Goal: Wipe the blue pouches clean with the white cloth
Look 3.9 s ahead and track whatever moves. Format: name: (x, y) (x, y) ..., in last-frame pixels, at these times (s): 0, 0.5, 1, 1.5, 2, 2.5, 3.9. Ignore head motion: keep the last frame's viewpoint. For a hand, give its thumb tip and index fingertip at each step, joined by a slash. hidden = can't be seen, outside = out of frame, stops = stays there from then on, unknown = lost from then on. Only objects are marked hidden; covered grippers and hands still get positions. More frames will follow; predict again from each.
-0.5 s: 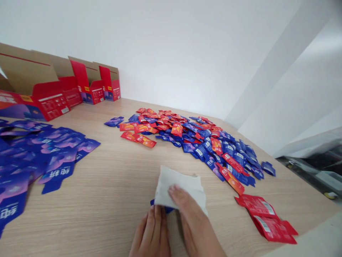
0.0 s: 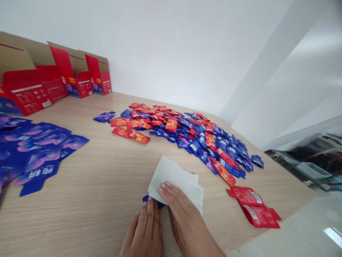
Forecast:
white cloth: (177, 184) (171, 185) (166, 184) (175, 181) (166, 185) (162, 187) (168, 184)
right hand: (176, 204)/(161, 188) (176, 210)/(155, 192) (175, 209)/(152, 190) (179, 206)/(157, 188) (176, 208)/(155, 188) (175, 210)/(151, 191) (177, 203)/(155, 190)

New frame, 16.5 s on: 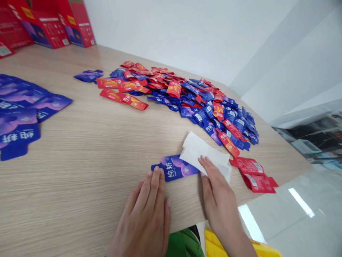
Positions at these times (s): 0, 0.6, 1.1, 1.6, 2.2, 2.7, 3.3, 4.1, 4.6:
white cloth: (206, 156) (198, 157) (203, 152) (213, 155) (203, 154) (163, 161) (180, 158) (207, 157) (204, 154)
blue pouch: (177, 168) (174, 169) (178, 165) (181, 157) (173, 167) (170, 172) (167, 178) (173, 169) (173, 168)
left hand: (163, 203)/(165, 176) (165, 204)/(166, 177) (166, 187)/(166, 164) (164, 169)/(169, 165) (149, 188)/(157, 165) (152, 215)/(160, 185) (159, 212)/(162, 182) (164, 207)/(161, 178) (164, 207)/(161, 177)
right hand: (203, 176)/(198, 159) (198, 178)/(190, 159) (207, 167)/(202, 155) (220, 164)/(215, 157) (213, 163)/(207, 155) (171, 182)/(157, 167) (184, 183)/(173, 165) (207, 175)/(201, 158) (202, 171)/(196, 156)

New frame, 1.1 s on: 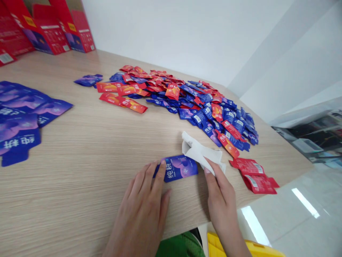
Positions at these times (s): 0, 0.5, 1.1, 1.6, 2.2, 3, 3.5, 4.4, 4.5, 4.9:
white cloth: (202, 153) (212, 157) (202, 156) (163, 163) (180, 160) (207, 159) (203, 156) (187, 160) (202, 156) (188, 159)
blue pouch: (177, 168) (181, 159) (172, 170) (170, 175) (167, 180) (173, 171) (173, 171) (168, 176) (173, 170) (168, 176)
left hand: (165, 190)/(165, 166) (163, 172)/(169, 167) (149, 191)/(157, 168) (152, 218)/(160, 188) (159, 215)/(162, 185) (164, 210)/(160, 181) stops
right hand: (207, 169)/(202, 156) (220, 166)/(214, 158) (212, 165)/(206, 157) (171, 185)/(156, 169) (184, 185)/(172, 167) (206, 177)/(201, 160) (202, 173)/(195, 158) (193, 183)/(178, 163) (203, 177)/(194, 159) (194, 181)/(179, 161)

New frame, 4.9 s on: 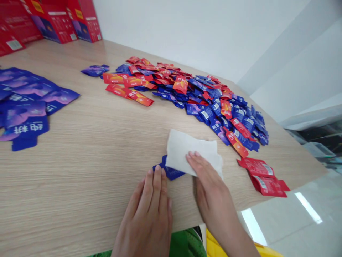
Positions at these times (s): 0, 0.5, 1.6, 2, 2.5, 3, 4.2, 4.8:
white cloth: (194, 155) (193, 154) (208, 150) (203, 150) (207, 145) (204, 145) (199, 149) (193, 149)
blue pouch: (173, 171) (172, 170) (178, 162) (177, 163) (178, 161) (177, 161) (175, 163) (175, 163)
right hand: (199, 178)/(185, 156) (199, 178)/(184, 156) (209, 169)/(200, 150) (205, 171)/(193, 151) (207, 165)/(197, 147) (205, 164)/(193, 147) (198, 168)/(184, 149) (196, 169)/(181, 151)

